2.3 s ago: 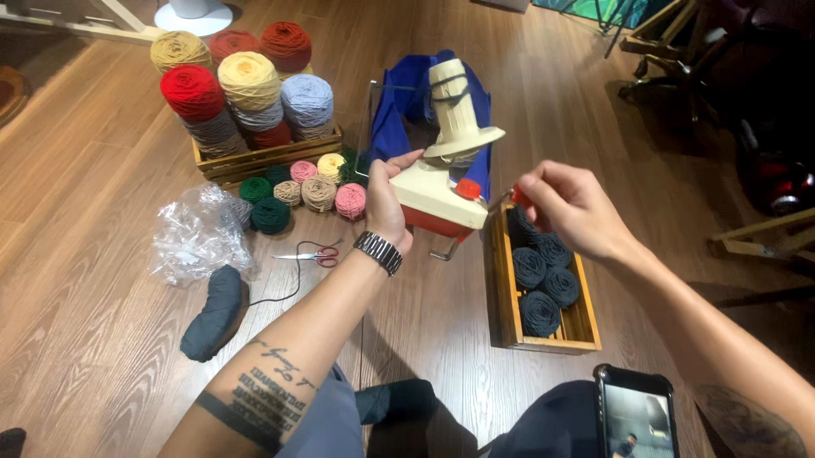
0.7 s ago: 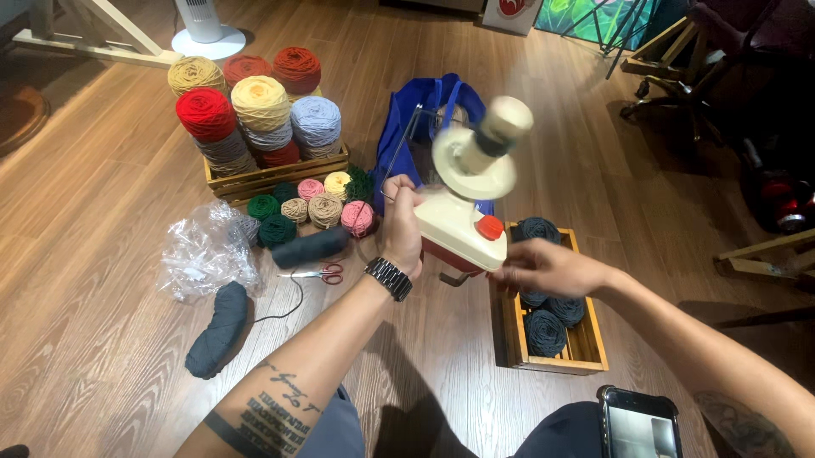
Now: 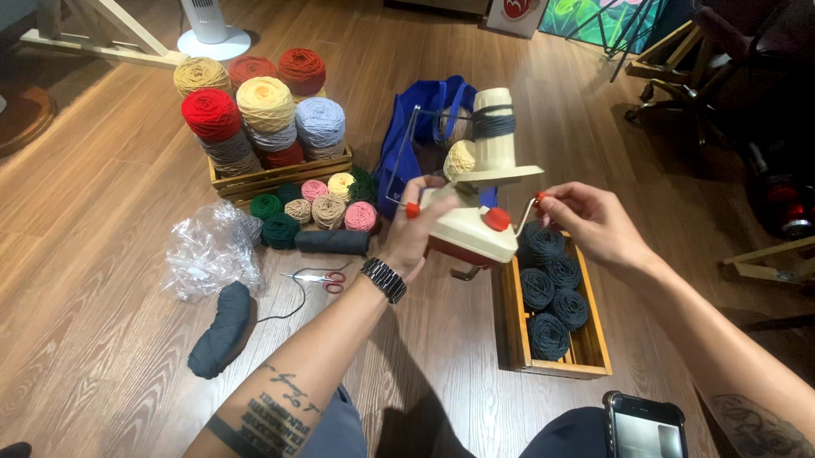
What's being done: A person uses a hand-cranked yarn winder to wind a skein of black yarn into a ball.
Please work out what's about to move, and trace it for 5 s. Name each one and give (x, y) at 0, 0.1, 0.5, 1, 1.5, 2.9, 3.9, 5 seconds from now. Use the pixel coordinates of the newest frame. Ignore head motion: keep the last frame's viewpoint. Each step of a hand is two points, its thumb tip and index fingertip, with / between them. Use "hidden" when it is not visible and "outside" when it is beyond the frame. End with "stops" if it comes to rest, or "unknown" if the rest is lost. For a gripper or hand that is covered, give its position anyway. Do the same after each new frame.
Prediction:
cream and red yarn winder: (471, 216) (477, 215) (451, 209) (459, 204) (451, 210) (456, 205) (445, 192) (452, 202)
slim black yarn skein: (332, 242) (332, 242) (343, 250) (340, 260) (338, 270) hidden (354, 256) (361, 249)
left hand: (451, 199)/(440, 181) (465, 212)/(448, 186) (432, 195)/(402, 174) (430, 188)/(410, 152) (426, 193)/(402, 182) (447, 196)/(419, 182) (425, 182)/(403, 172) (432, 192)/(410, 176)
right hand: (543, 202)/(538, 199) (550, 200)/(543, 197) (518, 251)/(512, 247) (499, 255)/(493, 256) (535, 206)/(530, 207) (539, 194)/(535, 196) (503, 250)/(498, 253) (493, 256)/(491, 259)

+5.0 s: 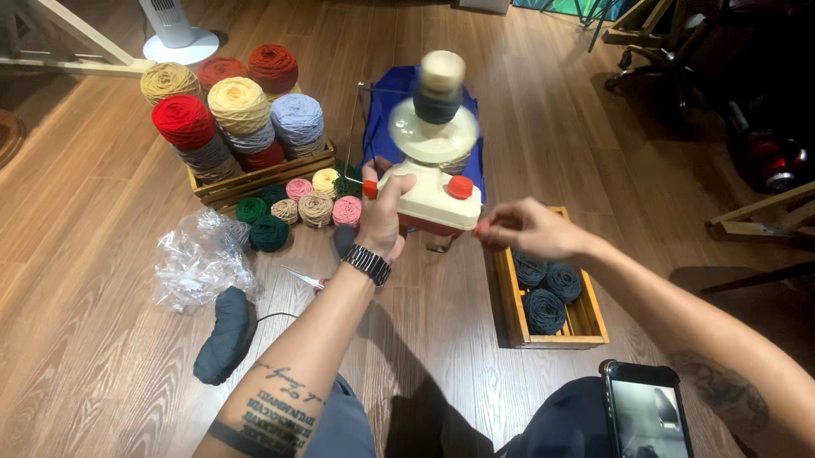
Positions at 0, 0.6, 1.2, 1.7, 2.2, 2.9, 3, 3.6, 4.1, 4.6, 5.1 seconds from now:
cream and red yarn winder: (432, 186) (419, 180) (423, 182) (442, 192) (425, 185) (426, 185) (425, 188) (435, 191) (437, 189) (417, 178) (427, 180)
slim black yarn skein: (345, 242) (413, 346) (418, 374) (421, 395) (368, 352) (283, 283) (291, 283) (355, 396) (363, 390) (343, 316) (324, 248)
right hand: (477, 237)/(475, 240) (474, 246)/(468, 247) (497, 187)/(490, 181) (494, 214)/(492, 211) (472, 250)/(467, 249) (498, 194)/(494, 194) (489, 228)/(483, 231) (507, 170)/(504, 170) (482, 237)/(479, 239) (478, 225)/(475, 224) (496, 175)/(495, 169)

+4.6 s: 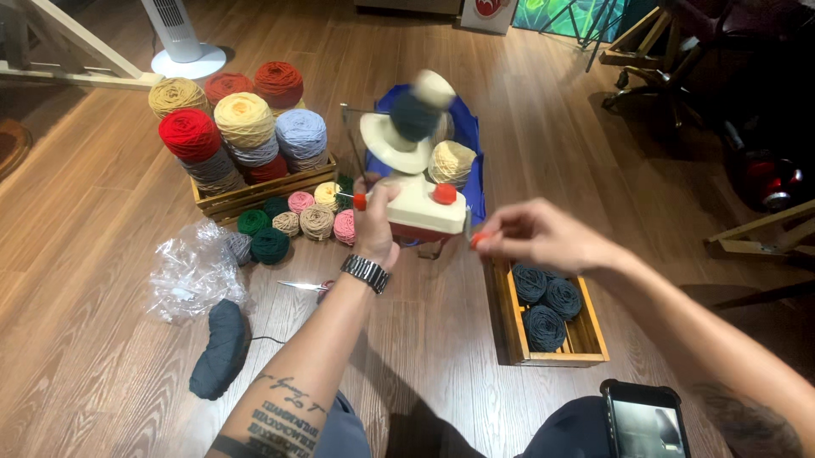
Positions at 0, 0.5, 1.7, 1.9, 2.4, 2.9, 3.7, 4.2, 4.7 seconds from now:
cream and red yarn winder: (419, 195) (429, 197) (417, 195) (428, 201) (425, 199) (432, 204) (432, 205) (437, 207) (426, 204)
slim black yarn skein: (343, 330) (327, 262) hidden hidden hidden hidden (297, 266) (330, 277) (381, 312)
left hand: (401, 189)/(381, 181) (407, 190)/(391, 179) (396, 193)/(379, 183) (401, 194)/(384, 180) (399, 191)/(382, 182) (406, 196)/(387, 182) (408, 196)/(390, 182) (414, 201)/(398, 187) (400, 194)/(384, 181)
right hand: (479, 242)/(475, 241) (496, 193)/(495, 187) (477, 249)/(474, 247) (473, 261)/(471, 261) (495, 204)/(493, 199) (473, 271)/(474, 272) (475, 277)/(476, 277) (499, 211)/(499, 209) (472, 270)/(470, 274)

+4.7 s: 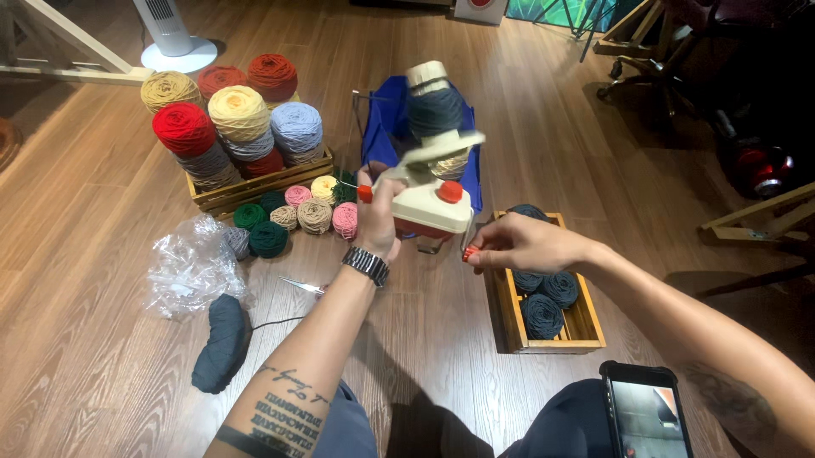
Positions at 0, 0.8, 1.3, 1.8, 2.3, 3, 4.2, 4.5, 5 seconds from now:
cream and red yarn winder: (427, 193) (422, 189) (428, 189) (442, 201) (433, 195) (430, 193) (437, 199) (423, 191) (432, 194)
slim black yarn skein: (383, 300) (478, 360) (442, 315) (429, 301) (459, 359) (414, 429) (294, 311) (321, 347) (368, 408)
left hand: (400, 184)/(383, 171) (391, 179)/(378, 169) (403, 183)/(389, 173) (410, 190)/(399, 177) (398, 185)/(392, 177) (396, 182)/(384, 173) (408, 189)/(397, 178) (400, 184)/(387, 176) (407, 188)/(393, 179)
right hand: (473, 256)/(471, 261) (474, 247)/(469, 249) (500, 191)/(494, 189) (498, 205)/(501, 206) (482, 260)/(481, 265) (483, 260)/(482, 271) (490, 215)/(499, 224) (493, 198)/(490, 220) (482, 236)/(489, 247)

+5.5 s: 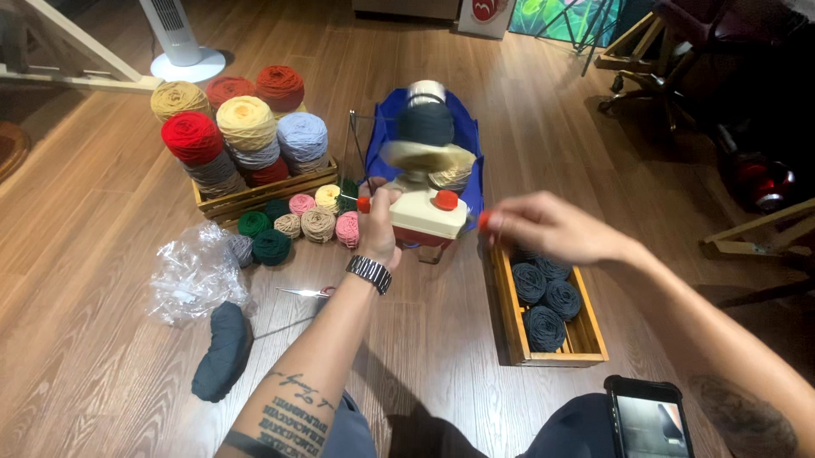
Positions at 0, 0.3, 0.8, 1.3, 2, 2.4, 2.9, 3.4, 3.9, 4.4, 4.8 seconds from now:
slim black yarn skein: (310, 365) (273, 332) (301, 314) (448, 301) (431, 275) (373, 359) (373, 370) (373, 383) (468, 368) (396, 328) (319, 326)
right hand: (488, 218)/(482, 241) (470, 248)/(475, 262) (495, 180)/(493, 199) (480, 235)/(487, 248) (470, 270)/(476, 282) (495, 195)/(502, 209) (469, 255)/(477, 267) (475, 230)/(471, 246) (496, 190)/(499, 203) (471, 263)/(471, 273) (499, 188)/(497, 203)

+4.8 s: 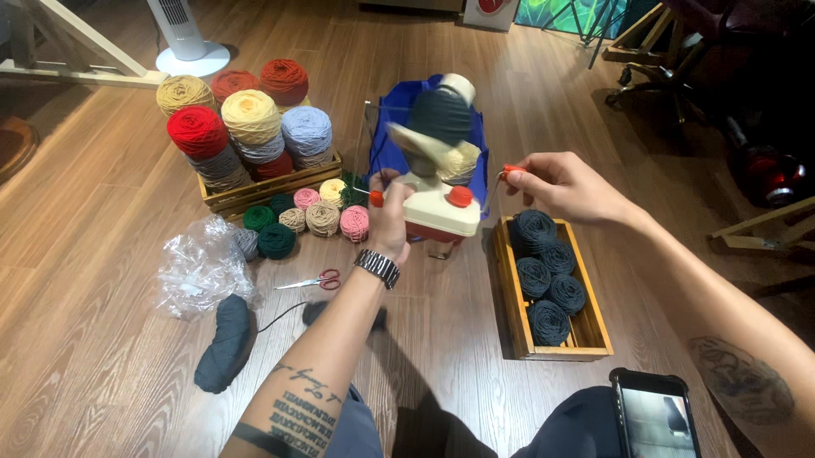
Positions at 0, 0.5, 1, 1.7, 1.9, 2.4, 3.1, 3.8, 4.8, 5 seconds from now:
cream and red yarn winder: (437, 200) (426, 191) (419, 191) (429, 192) (418, 190) (435, 201) (433, 197) (426, 192) (437, 202) (432, 201)
slim black yarn skein: (325, 314) (302, 282) (286, 323) (281, 338) (325, 332) (409, 322) (403, 295) (390, 307) (417, 302) (422, 346)
left hand: (408, 185)/(396, 176) (397, 185)/(385, 175) (396, 183)/(382, 173) (403, 188)/(389, 179) (392, 184)/(378, 175) (406, 192)/(394, 184) (405, 189)/(393, 178) (394, 181)/(384, 171) (409, 191)/(396, 182) (405, 189)/(393, 180)
right hand: (504, 177)/(502, 192) (475, 242)/(483, 254) (489, 189)/(483, 206) (493, 193)/(499, 204) (488, 190)/(486, 205) (491, 214)/(497, 223) (479, 248)/(486, 258) (473, 251)/(473, 265) (493, 217)/(498, 227) (502, 183)/(500, 202)

